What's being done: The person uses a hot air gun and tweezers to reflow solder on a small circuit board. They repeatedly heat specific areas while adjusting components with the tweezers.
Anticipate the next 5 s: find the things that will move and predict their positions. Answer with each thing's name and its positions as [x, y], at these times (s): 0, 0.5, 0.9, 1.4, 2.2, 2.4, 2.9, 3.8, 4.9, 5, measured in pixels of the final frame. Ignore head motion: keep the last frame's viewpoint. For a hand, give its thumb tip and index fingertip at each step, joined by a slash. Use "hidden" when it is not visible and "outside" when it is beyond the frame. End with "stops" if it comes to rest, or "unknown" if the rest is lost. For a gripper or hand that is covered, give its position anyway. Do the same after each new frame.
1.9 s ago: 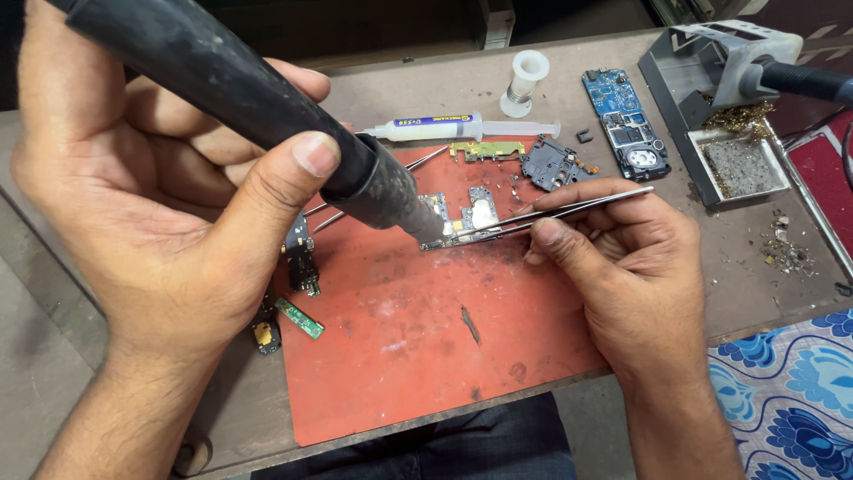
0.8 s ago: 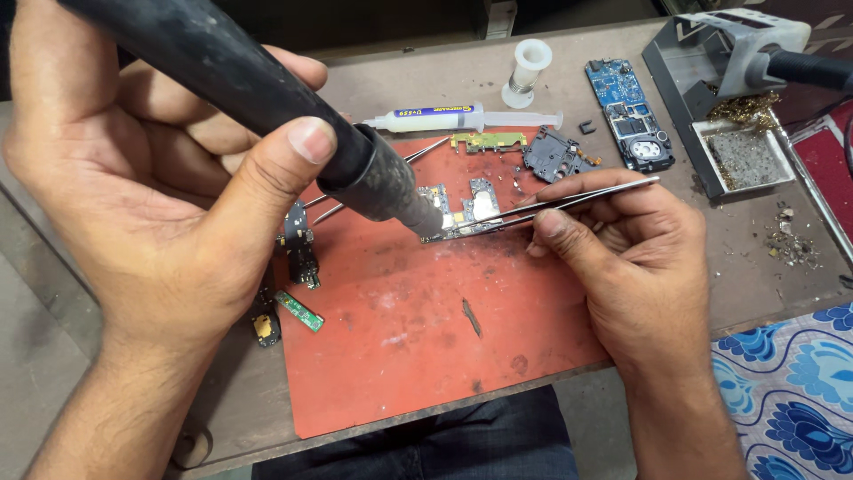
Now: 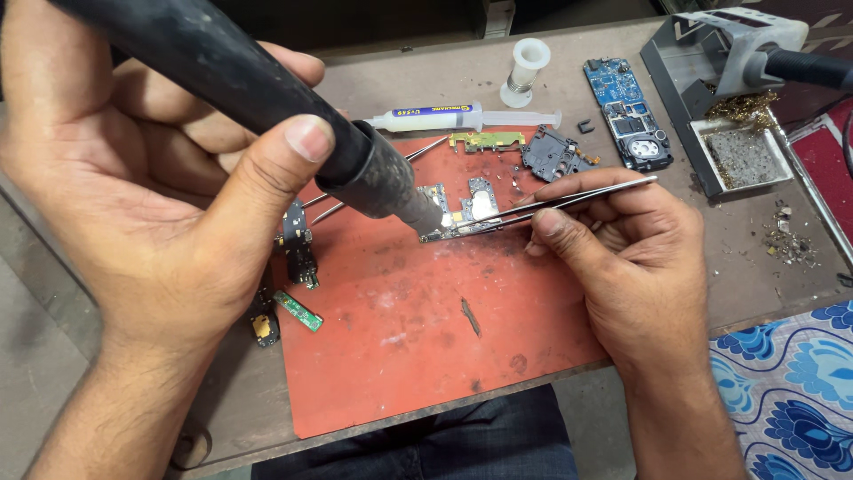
left hand: [303, 113]/outside [310, 116]/outside [313, 122]/outside [306, 118]/outside [312, 118]/outside [322, 122]/outside stops

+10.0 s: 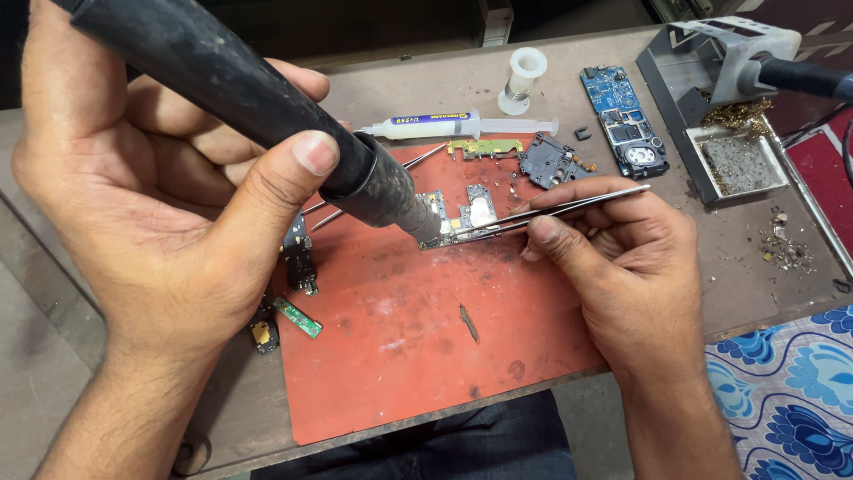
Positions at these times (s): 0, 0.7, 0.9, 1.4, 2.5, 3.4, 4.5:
metal tweezers: [546, 212] [548, 211] [548, 211] [546, 210] [548, 210] [544, 212] [567, 210]
left hand: [312, 126]/outside [309, 128]/outside [311, 125]/outside [310, 122]/outside [297, 133]/outside [297, 128]/outside [293, 133]/outside
right hand: [534, 224]/[541, 196] [536, 222]/[543, 197] [536, 222]/[542, 198] [535, 223]/[542, 198] [536, 224]/[543, 196] [534, 226]/[541, 198] [554, 223]/[561, 198]

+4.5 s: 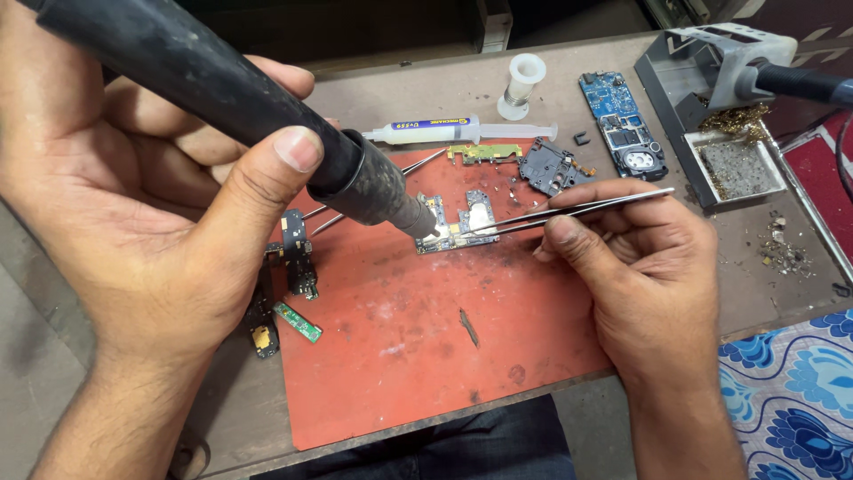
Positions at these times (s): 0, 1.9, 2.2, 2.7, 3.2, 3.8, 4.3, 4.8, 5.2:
black hot air gun: [235, 97] [237, 103] [237, 102] [241, 104] [236, 100] [222, 89] stops
metal tweezers: [565, 212] [565, 206] [566, 207] [636, 199] [645, 200] [629, 196] [560, 193] [545, 202] [545, 203]
left hand: [290, 135]/outside [291, 135]/outside [298, 125]/outside [294, 139]/[140, 2] [296, 134]/[162, 10] [287, 114]/outside [281, 118]/outside [282, 114]/outside [285, 110]/outside
right hand: [552, 225]/[559, 200] [554, 218]/[560, 194] [554, 217]/[559, 196] [617, 205]/[629, 183] [625, 205]/[637, 183] [606, 201]/[619, 176] [545, 205]/[553, 182] [530, 216]/[541, 187] [532, 217]/[539, 189]

